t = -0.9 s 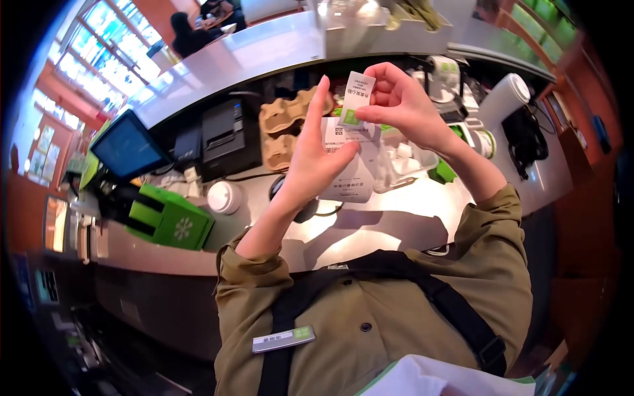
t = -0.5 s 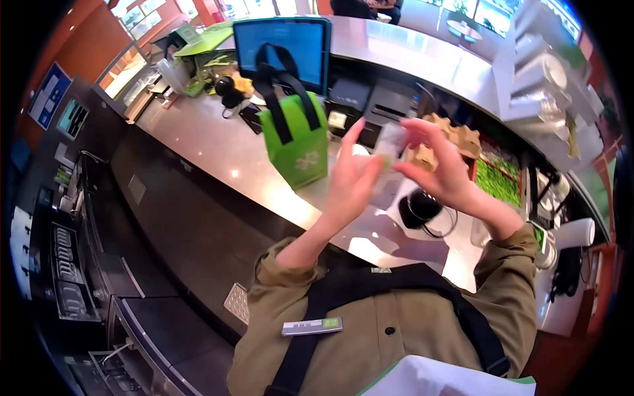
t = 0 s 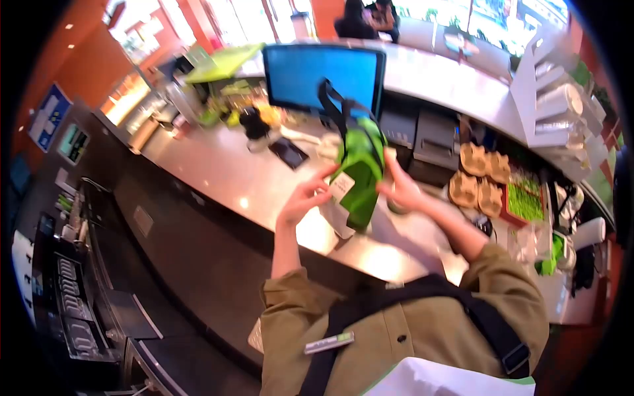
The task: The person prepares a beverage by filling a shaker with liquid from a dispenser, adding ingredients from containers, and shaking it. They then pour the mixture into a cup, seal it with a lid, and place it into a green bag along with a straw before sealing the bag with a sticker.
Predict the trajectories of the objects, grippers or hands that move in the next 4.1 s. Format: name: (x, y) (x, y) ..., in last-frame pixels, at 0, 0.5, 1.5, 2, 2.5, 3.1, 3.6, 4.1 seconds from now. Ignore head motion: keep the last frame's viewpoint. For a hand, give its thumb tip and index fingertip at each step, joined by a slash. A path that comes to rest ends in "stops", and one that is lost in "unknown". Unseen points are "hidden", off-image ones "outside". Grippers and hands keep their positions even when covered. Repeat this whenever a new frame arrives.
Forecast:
green bag with black handles: (361, 176) (354, 160) (357, 168) (359, 172) (358, 174) (361, 172) (360, 169) (368, 143)
paper receipt with white-green sticker: (338, 206) (351, 199) (348, 183) (351, 186) (349, 181) (345, 192) (342, 185) (354, 152)
left hand: (331, 195)/(331, 198) (344, 190)/(348, 190) (340, 163)/(345, 168) (343, 149)/(334, 172) (343, 150)/(315, 152) (353, 150)/(319, 131) (350, 138)/(334, 123) (320, 99)/(316, 84)
right hand: (375, 187)/(384, 149) (360, 151)/(368, 112) (355, 135)/(365, 123) (353, 142)/(363, 130) (352, 141)/(364, 132) (357, 139)/(369, 129) (363, 137)/(364, 127) (392, 96)/(392, 98)

